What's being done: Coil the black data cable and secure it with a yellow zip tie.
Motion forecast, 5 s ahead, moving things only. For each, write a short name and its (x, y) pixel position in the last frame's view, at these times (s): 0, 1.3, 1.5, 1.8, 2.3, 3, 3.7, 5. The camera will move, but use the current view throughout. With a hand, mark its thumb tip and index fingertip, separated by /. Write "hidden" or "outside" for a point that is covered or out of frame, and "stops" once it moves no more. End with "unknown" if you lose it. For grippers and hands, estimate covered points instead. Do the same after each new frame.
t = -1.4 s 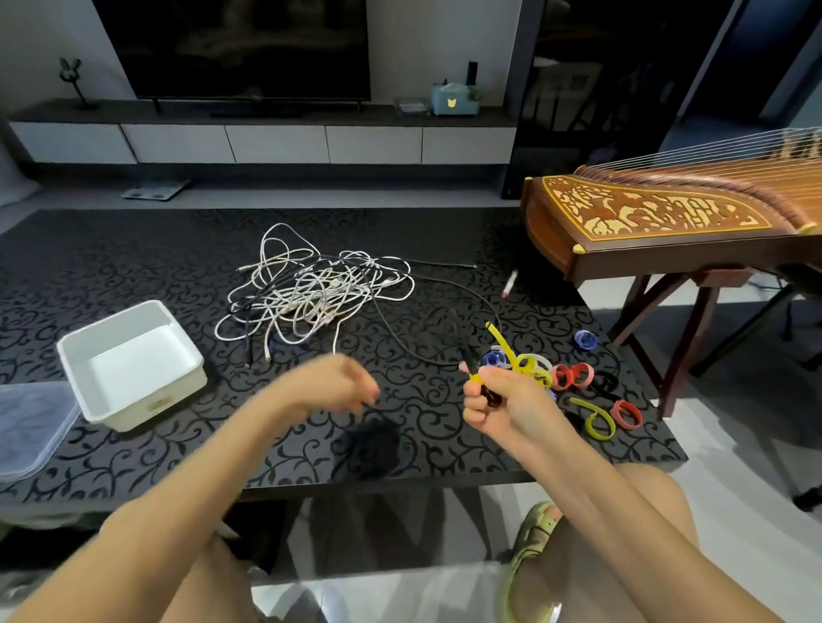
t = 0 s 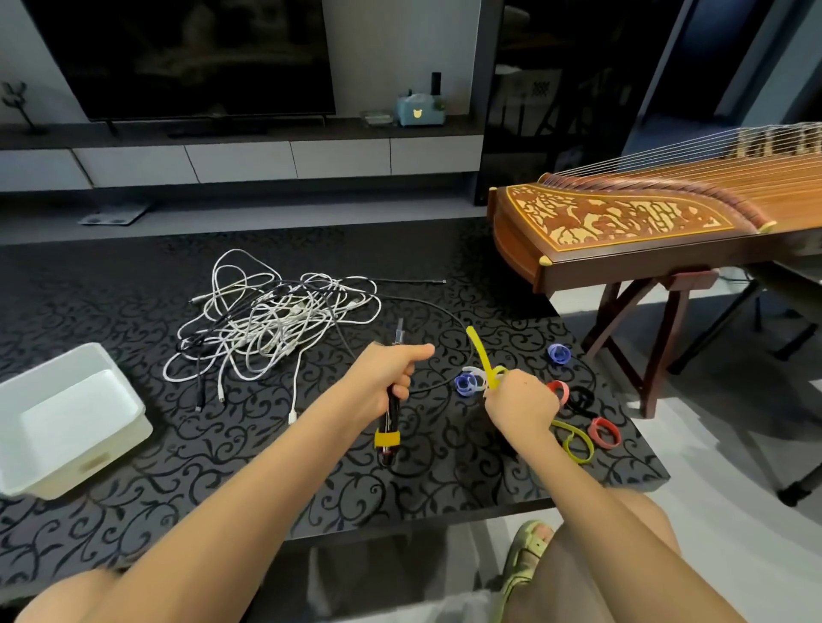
black data cable bundled with a yellow tie: (392, 401) (455, 391) (453, 397) (436, 395) (393, 381) (408, 347) (417, 344) (417, 357)
yellow cable tie: (484, 360) (543, 353) (507, 305) (460, 290) (489, 280) (420, 334) (450, 337) (441, 348)
left hand: (432, 353)/(419, 356) (478, 374)/(483, 374) (488, 382)/(489, 377) (489, 387)/(482, 392) (413, 316)/(439, 381) (412, 308)/(415, 332) (432, 321)/(441, 320) (434, 339)/(448, 328)
right hand: (497, 383)/(506, 399) (539, 374)/(531, 381) (502, 340)/(495, 354) (457, 325)/(449, 331) (471, 309)/(461, 315) (440, 385)/(427, 391) (460, 322)/(448, 334) (452, 324)/(441, 323)

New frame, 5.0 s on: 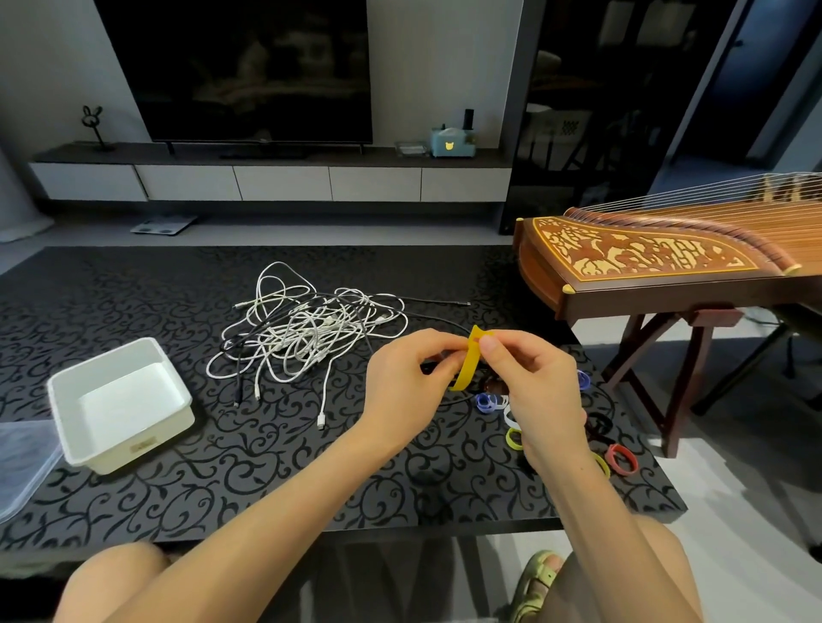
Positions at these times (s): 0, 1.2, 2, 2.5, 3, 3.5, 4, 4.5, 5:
black data cable bundled with a yellow tie: (447, 365) (433, 382) (404, 390) (411, 388) (397, 375) (406, 386) (428, 361) (435, 360) (450, 345)
yellow cable tie: (470, 357) (454, 383) (420, 385) (426, 374) (410, 374) (414, 381) (434, 367) (435, 371) (460, 363)
left hand: (464, 350)/(476, 341) (457, 366)/(464, 363) (412, 392)/(409, 403) (412, 381)/(401, 387) (405, 369)/(389, 388) (395, 393)/(402, 362) (430, 352)/(428, 392) (427, 352)/(418, 385) (436, 342)/(424, 370)
right hand: (482, 336)/(472, 333) (459, 366)/(457, 350) (447, 372)/(438, 376) (445, 343)/(439, 350) (441, 392)/(424, 384) (435, 373)/(416, 383) (445, 365)/(431, 369) (464, 381)/(444, 373) (479, 320)/(442, 379)

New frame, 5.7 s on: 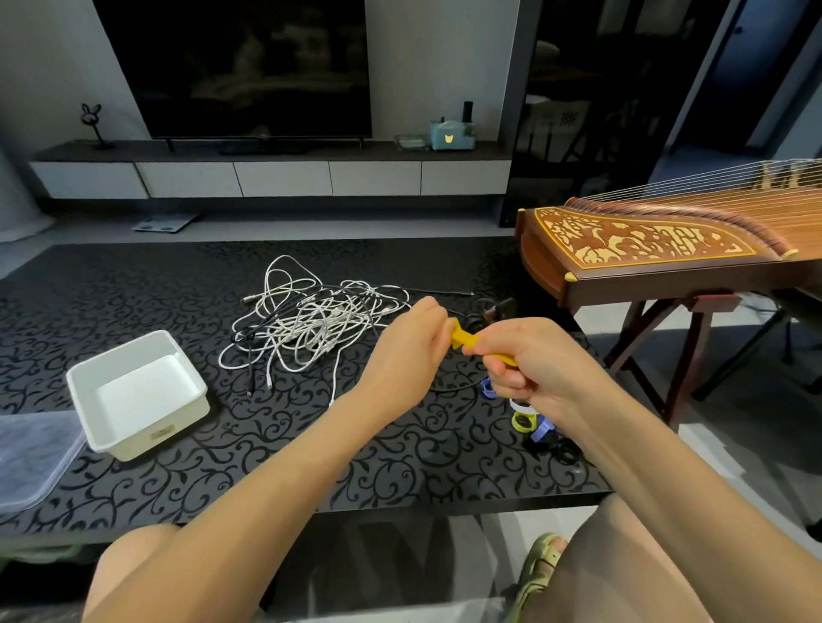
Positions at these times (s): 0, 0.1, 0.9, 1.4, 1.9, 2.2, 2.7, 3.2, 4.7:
black data cable bundled with a yellow tie: (467, 325) (468, 323) (476, 306) (462, 318) (455, 324) (461, 345) (477, 416) (440, 393) (354, 418)
yellow cable tie: (467, 340) (469, 338) (469, 324) (461, 321) (470, 316) (482, 334) (475, 381) (467, 382) (373, 409)
left hand: (449, 317)/(439, 343) (452, 315)/(444, 341) (456, 316)/(458, 328) (448, 309)/(451, 328) (459, 304)/(460, 339) (470, 326)/(474, 358) (477, 402)/(456, 434) (450, 373)/(453, 389) (367, 409)/(363, 427)
right hand: (472, 352)/(465, 355) (476, 349)/(457, 352) (469, 318)/(472, 340) (473, 324)/(477, 342) (481, 321)/(487, 340) (490, 346)/(487, 352) (464, 366)/(450, 347) (477, 396)/(469, 395) (344, 428)/(371, 409)

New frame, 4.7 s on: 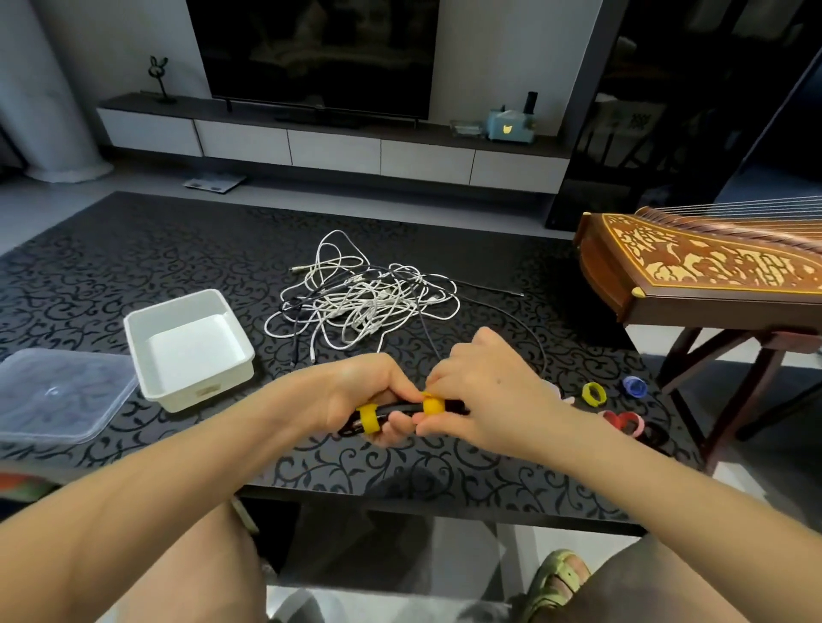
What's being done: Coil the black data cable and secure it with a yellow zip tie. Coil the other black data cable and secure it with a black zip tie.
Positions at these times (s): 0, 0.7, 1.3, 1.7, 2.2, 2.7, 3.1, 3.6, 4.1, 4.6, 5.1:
black data cable bundled with a yellow tie: (408, 410) (288, 330) (193, 366) (194, 359) (199, 354) (205, 363) (224, 364) stops
yellow cable tie: (434, 405) (321, 343) (247, 354) (206, 361) (222, 359) (222, 370) stops
long black data cable: (520, 325) (520, 325) (520, 325) (520, 325) (520, 325) (520, 325) (520, 325) (520, 325) (452, 189) outside (419, 90)
white plastic box: (189, 348) (189, 348) (211, 377) (200, 390) (203, 391) (196, 387) (183, 380) stops
left hand: (426, 404)/(423, 421) (230, 334)/(241, 356) (186, 379)/(189, 361) (210, 359)/(197, 363) (200, 359)/(213, 334) (191, 351)/(215, 339) (316, 321)/(329, 317) (378, 387)/(372, 376) (407, 257)/(388, 213) (336, 136)/(345, 165) (417, 107)/(413, 140)
right hand: (405, 420)/(430, 403) (305, 345)/(332, 357) (203, 364)/(222, 361) (215, 350)/(233, 368) (247, 366)/(243, 369) (231, 364)/(241, 361) (436, 380)/(435, 387) (454, 379)/(465, 352) (472, 199)/(460, 198) outside (404, 150)/(396, 121)

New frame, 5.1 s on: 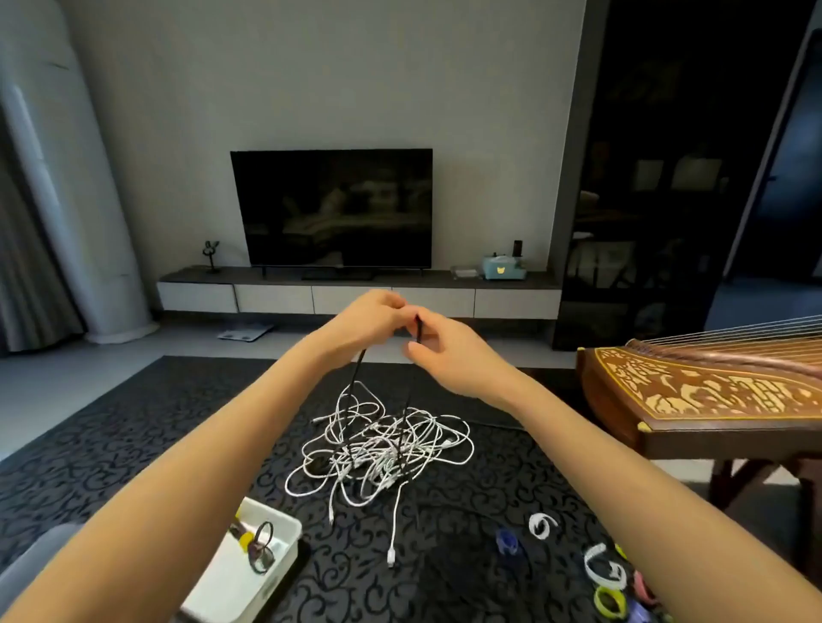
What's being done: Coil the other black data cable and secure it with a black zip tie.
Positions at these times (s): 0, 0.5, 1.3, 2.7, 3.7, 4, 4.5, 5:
long black data cable: (414, 321) (445, 308) (440, 363) (335, 447) (402, 430) (403, 423) (330, 376) (373, 421)
left hand: (415, 309)/(414, 333) (386, 352)/(384, 381) (391, 388)/(414, 397) (321, 339)/(318, 367) (418, 426)/(426, 445) (421, 408)/(436, 419) (324, 318)/(334, 326) (385, 385)/(406, 431)
right hand: (407, 342)/(401, 318) (532, 290)/(523, 299) (484, 373)/(473, 384) (461, 513)/(453, 517) (423, 376)/(421, 386) (427, 364)/(421, 369) (431, 521)/(426, 545) (410, 398)/(406, 422)

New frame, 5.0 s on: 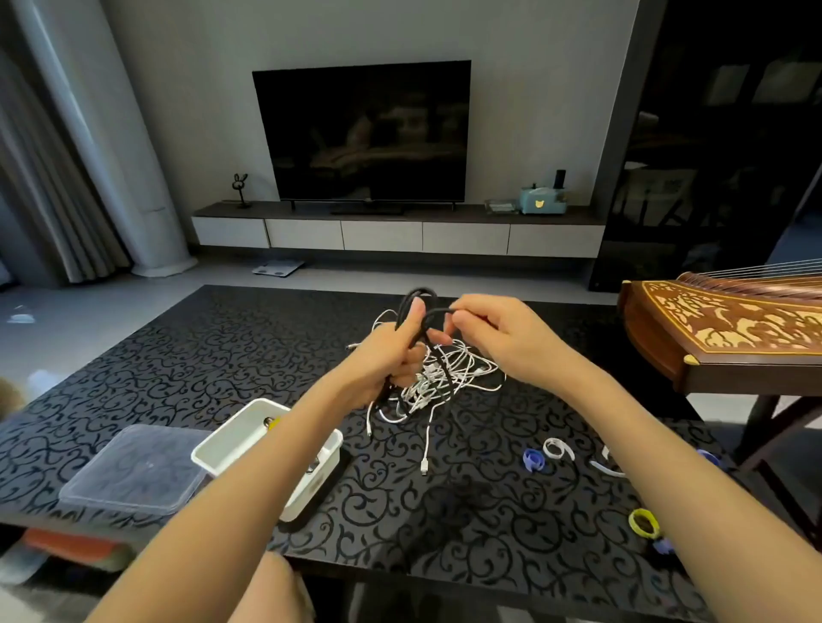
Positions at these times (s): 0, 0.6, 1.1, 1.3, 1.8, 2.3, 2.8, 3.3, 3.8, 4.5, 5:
long black data cable: (417, 328) (422, 352) (418, 338) (410, 310) (402, 276) (426, 330) (439, 330) (408, 251) (334, 188) (407, 323) (416, 320)
left hand: (426, 300)/(446, 348) (443, 338)/(439, 375) (430, 310)/(444, 330) (415, 265)/(427, 287) (435, 265)/(406, 294) (453, 305)/(453, 328) (444, 298)/(463, 320) (428, 205)/(419, 238) (346, 131)/(344, 172) (449, 317)/(425, 320) (436, 280)/(464, 292)
right hand: (452, 312)/(448, 335) (448, 299)/(453, 313) (446, 300)/(432, 310) (440, 359)/(406, 391) (473, 344)/(459, 348) (453, 266)/(469, 270) (455, 276)/(452, 292) (456, 298)/(419, 311) (461, 334)/(458, 351) (425, 221)/(434, 230) (416, 235)/(424, 261)

